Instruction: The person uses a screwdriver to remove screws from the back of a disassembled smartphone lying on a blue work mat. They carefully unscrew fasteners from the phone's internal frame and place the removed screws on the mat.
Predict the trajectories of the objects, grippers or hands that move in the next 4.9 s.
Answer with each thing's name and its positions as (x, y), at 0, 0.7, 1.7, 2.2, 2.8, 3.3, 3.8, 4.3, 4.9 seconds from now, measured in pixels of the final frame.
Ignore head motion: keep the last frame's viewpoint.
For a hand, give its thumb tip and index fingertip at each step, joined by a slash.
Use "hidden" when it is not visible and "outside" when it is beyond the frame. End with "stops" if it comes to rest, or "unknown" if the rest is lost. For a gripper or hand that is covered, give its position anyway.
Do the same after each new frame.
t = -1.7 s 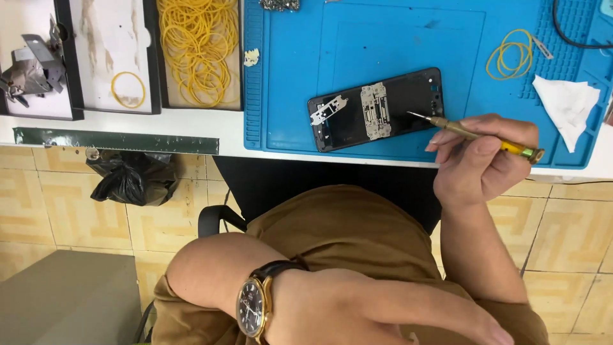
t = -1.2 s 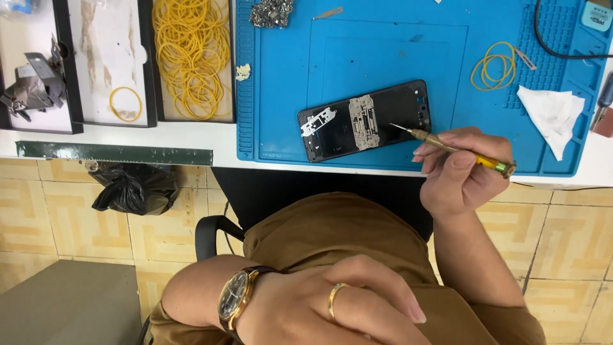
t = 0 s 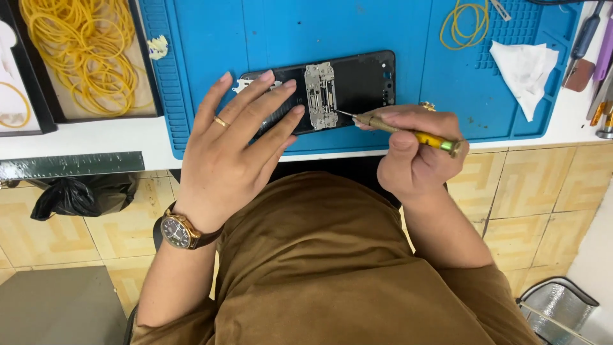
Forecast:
yellow and gold precision screwdriver: (404, 132) (390, 134) hidden hidden (341, 136) (434, 77) (434, 60) (408, 125) (402, 121)
small silver metal bracket: (245, 85) hidden hidden hidden hidden (268, 92) (269, 84) (280, 100) (292, 114)
left hand: (293, 129)/(300, 112) (301, 131)/(290, 97) (295, 166)/(291, 123) (293, 168)/(289, 124) (293, 161)/(285, 122) (243, 104)/(244, 78) (259, 86)/(259, 74) (281, 95)/(271, 103) (277, 107)/(288, 94)
right hand: (401, 133)/(393, 117) (378, 137)/(372, 120) (330, 146)/(397, 154) (330, 148)/(383, 144) (331, 149)/(365, 153) (424, 80)/(443, 66) (420, 59)/(434, 53) (390, 134)/(414, 118) (396, 124)/(394, 112)

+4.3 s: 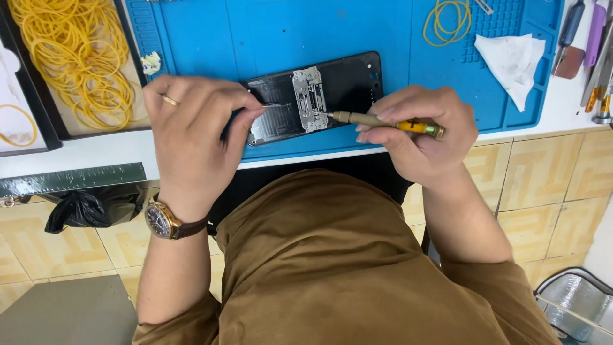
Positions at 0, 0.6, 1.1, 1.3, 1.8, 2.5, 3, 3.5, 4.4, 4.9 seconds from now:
yellow and gold precision screwdriver: (386, 122) (381, 118) (363, 133) (361, 124) (326, 127) (327, 128) (323, 130) (308, 141) (438, 138) (402, 140)
small silver metal bracket: (265, 105) (278, 118) (281, 119) (281, 119) (281, 119) (281, 119) (281, 119) (279, 118) (278, 114) (271, 119)
left hand: (261, 100)/(253, 109) (258, 112)/(268, 99) (279, 121)/(273, 112) (280, 123)/(274, 114) (276, 126)/(270, 119) (270, 126)/(261, 118) (268, 125)/(265, 102) (280, 149)/(263, 131) (258, 123)/(259, 120) (248, 139)/(254, 133)
right hand: (370, 132)/(391, 115) (374, 122)/(374, 110) (337, 135)/(350, 122) (330, 126)/(344, 97) (331, 122)/(379, 138) (318, 145)/(374, 131) (338, 132)/(342, 125) (327, 144)/(323, 144) (457, 140)/(429, 135) (374, 138)/(371, 149)

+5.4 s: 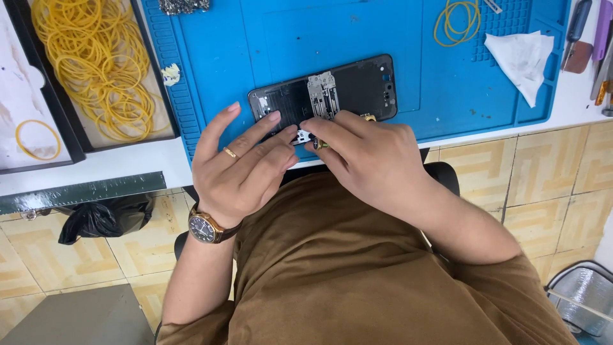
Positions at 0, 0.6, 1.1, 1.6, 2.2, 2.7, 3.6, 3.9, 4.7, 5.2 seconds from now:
yellow and gold precision screwdriver: (321, 145) (358, 131) (356, 142) (430, 119) (413, 140) (350, 157) (360, 154) (423, 170) (439, 139) (431, 131)
small silver metal bracket: (303, 137) (321, 114) (336, 94) (366, 101) (357, 100) (335, 100) (330, 103) (330, 98) stops
left hand: (295, 155)/(286, 157) (247, 162)/(260, 151) (267, 146)/(270, 143) (271, 142)/(274, 139) (286, 128)/(278, 135) (292, 132)/(281, 136) (303, 139)/(289, 146) (328, 144)/(311, 155) (341, 140)/(321, 152) (339, 136)/(322, 146)
right hand: (316, 138)/(309, 125) (340, 115)/(339, 117) (363, 111)/(345, 116) (382, 99)/(381, 109) (367, 108)/(378, 111) (344, 116)/(339, 125) (345, 129)/(340, 122) (422, 180)/(378, 136) (487, 144)/(418, 130) (471, 141)/(408, 122)

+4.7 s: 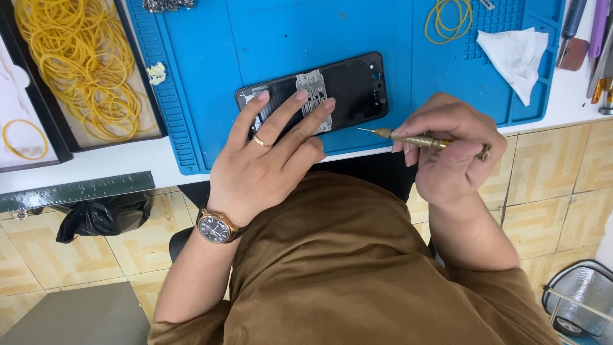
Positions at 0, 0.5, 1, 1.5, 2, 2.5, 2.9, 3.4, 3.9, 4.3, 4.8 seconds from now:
yellow and gold precision screwdriver: (423, 141) (414, 132) (388, 110) (454, 159) (345, 138) (342, 146) (339, 141) (337, 152) (339, 166) (344, 173) (407, 141)
left hand: (327, 141)/(308, 153) (325, 137)/(308, 147) (324, 138)/(310, 149) (329, 150)/(306, 157) (327, 144)/(308, 152) (318, 132)/(307, 135) (314, 132)/(306, 138) (316, 128)/(299, 139) (312, 125)/(299, 135) (316, 127)/(301, 134) (317, 124)/(303, 131)
right hand: (469, 146)/(404, 131) (452, 143)/(394, 123) (380, 114)/(386, 100) (447, 167)/(411, 149) (362, 107)/(330, 97) (364, 120)/(331, 107) (366, 123)/(328, 100) (357, 126)/(328, 106) (358, 135)/(326, 119) (363, 146)/(331, 130) (423, 158)/(390, 131)

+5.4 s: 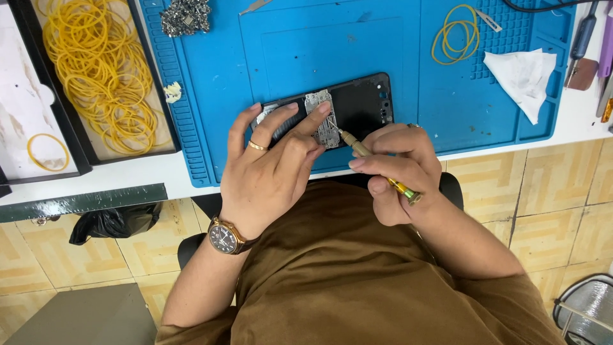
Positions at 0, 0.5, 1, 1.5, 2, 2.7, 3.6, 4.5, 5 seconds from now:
yellow and gold precision screwdriver: (378, 165) (379, 177) (375, 177) (406, 146) (374, 121) (322, 107) hidden hidden (372, 37)
small silver metal bracket: (329, 120) (330, 122) (330, 122) (329, 123) (326, 125) (311, 135) (305, 134) (312, 135) (317, 135)
left hand: (323, 139)/(306, 152) (324, 141)/(307, 153) (320, 142)/(308, 153) (330, 144)/(306, 154) (332, 144)/(311, 156) (309, 149)/(304, 159) (302, 151)/(299, 154) (306, 154)/(308, 155) (318, 157)/(316, 158)
right hand: (378, 181)/(357, 163) (379, 187)/(365, 167) (370, 185)/(360, 167) (417, 149)/(397, 134) (371, 126)/(365, 108) (335, 104)/(351, 97) (313, 107)/(369, 97) (327, 101)/(368, 100) (350, 44)/(371, 35)

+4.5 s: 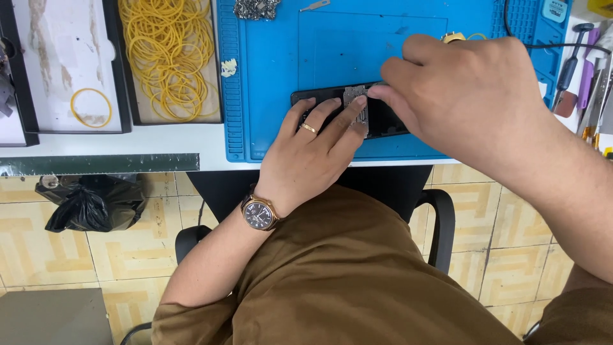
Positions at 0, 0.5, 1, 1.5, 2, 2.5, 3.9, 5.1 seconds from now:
yellow and gold precision screwdriver: hidden (428, 32) (393, 13) (422, 12) (408, 22) (405, 32) (391, 16) (417, 120)
small silver metal bracket: (363, 111) (367, 112) (374, 111) (382, 106) (382, 106) (377, 105) stops
left hand: (354, 128)/(357, 129) (364, 133)/(364, 133) (392, 143)/(378, 94) (399, 140)/(388, 87) (393, 138)/(387, 98) (386, 140)/(384, 111) (387, 139)/(387, 121) (382, 139)/(375, 126)
right hand: (376, 86)/(414, 86) (409, 36)/(427, 31) (414, 9)/(406, 14) (414, 16)/(409, 14) (409, 20)/(397, 15) (408, 14)/(396, 26) outside/(400, 18) (391, 125)/(403, 112)

